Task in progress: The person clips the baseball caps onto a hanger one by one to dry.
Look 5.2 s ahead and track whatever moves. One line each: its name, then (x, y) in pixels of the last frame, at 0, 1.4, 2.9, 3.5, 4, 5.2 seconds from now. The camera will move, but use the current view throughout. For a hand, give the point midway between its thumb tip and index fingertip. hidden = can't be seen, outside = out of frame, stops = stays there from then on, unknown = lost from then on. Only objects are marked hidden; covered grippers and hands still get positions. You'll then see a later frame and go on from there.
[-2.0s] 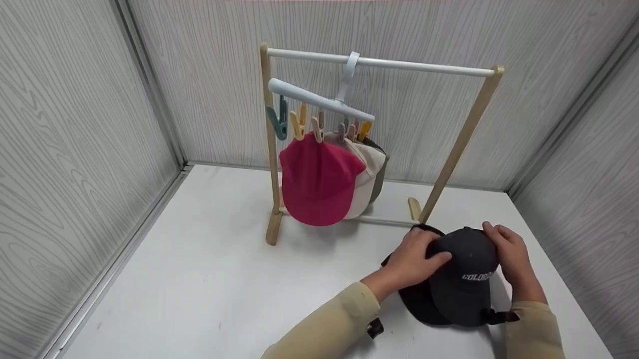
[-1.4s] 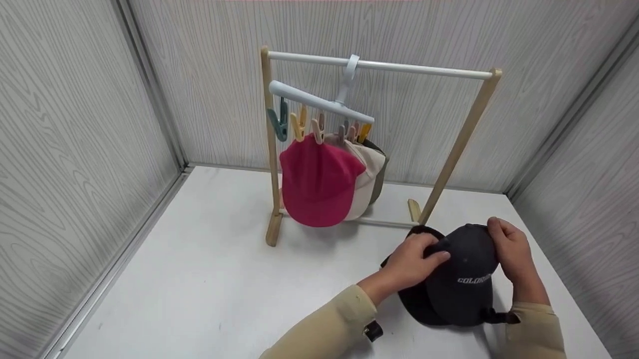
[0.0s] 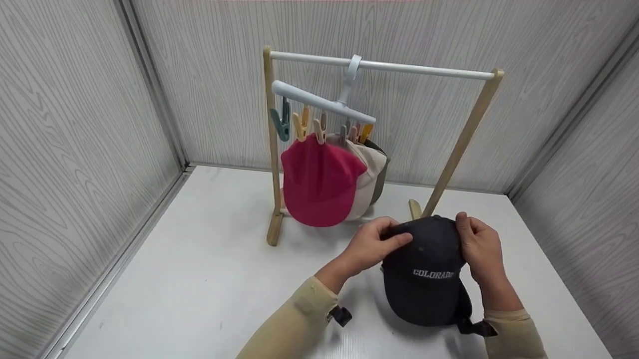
dark COLORADO baseball cap: (423, 268) (390, 267) (349, 253) (336, 249) (328, 239) (303, 214)
left hand: (403, 233) (374, 230) (340, 205) (325, 199) (313, 192) (282, 167)
right hand: (452, 220) (423, 218) (372, 214) (359, 211) (347, 202) (316, 176)

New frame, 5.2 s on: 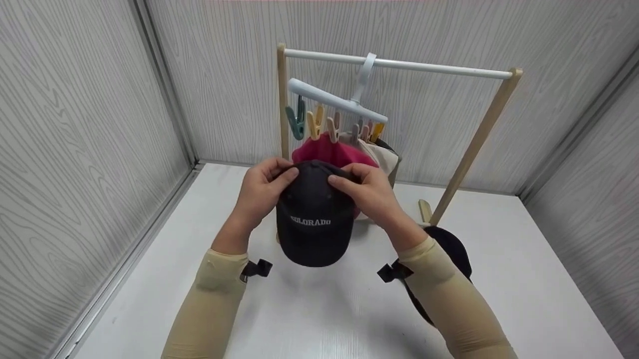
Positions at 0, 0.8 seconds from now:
dark COLORADO baseball cap: (315, 213) (308, 201)
left hand: (294, 166) (284, 153)
right hand: (328, 175) (319, 160)

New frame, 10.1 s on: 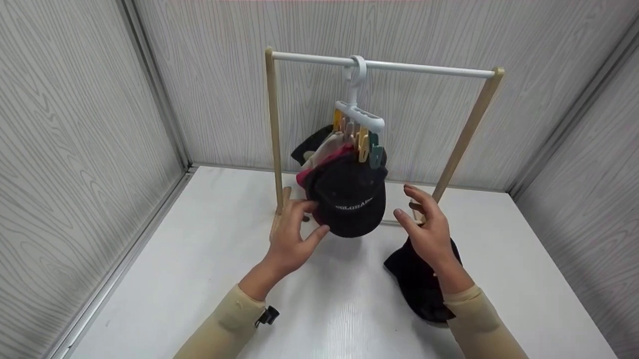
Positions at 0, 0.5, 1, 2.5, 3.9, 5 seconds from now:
black baseball cap with R logo: (420, 279) (420, 279) (420, 279) (421, 271) (399, 251) (393, 248)
left hand: (320, 212) (347, 239) (373, 256) (398, 264) (394, 239) (389, 243)
right hand: (396, 194) (414, 203) (432, 210) (432, 234) (426, 229) (417, 228)

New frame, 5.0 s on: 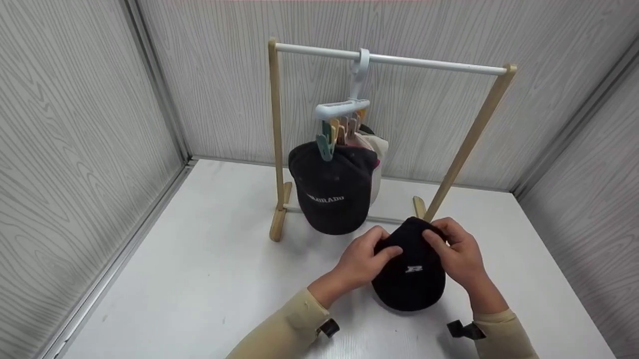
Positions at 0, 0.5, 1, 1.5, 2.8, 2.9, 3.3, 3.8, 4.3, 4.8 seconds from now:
black baseball cap with R logo: (409, 265) (406, 267) (405, 270) (394, 266) (382, 265) (377, 263) (359, 254) (342, 252) stops
left hand: (391, 243) (389, 241) (387, 237) (383, 233) (367, 228) (363, 225) (345, 217) (335, 208) (340, 209) (341, 206)
right hand: (420, 228) (419, 228) (420, 227) (420, 230) (410, 223) (407, 224) (394, 218) (372, 210) (361, 209) (360, 202)

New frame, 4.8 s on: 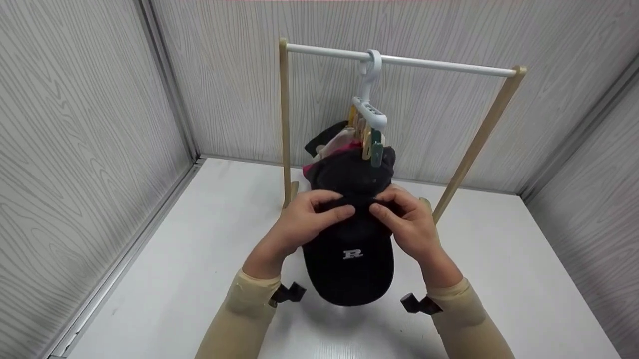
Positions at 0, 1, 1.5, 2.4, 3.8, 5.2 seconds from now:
black baseball cap with R logo: (348, 250) (356, 230) (357, 227) (354, 223) (353, 222) (357, 218)
left hand: (349, 205) (355, 179) (356, 173) (362, 173) stops
right hand: (367, 201) (373, 180) (378, 175) (382, 148) (369, 135) (365, 135)

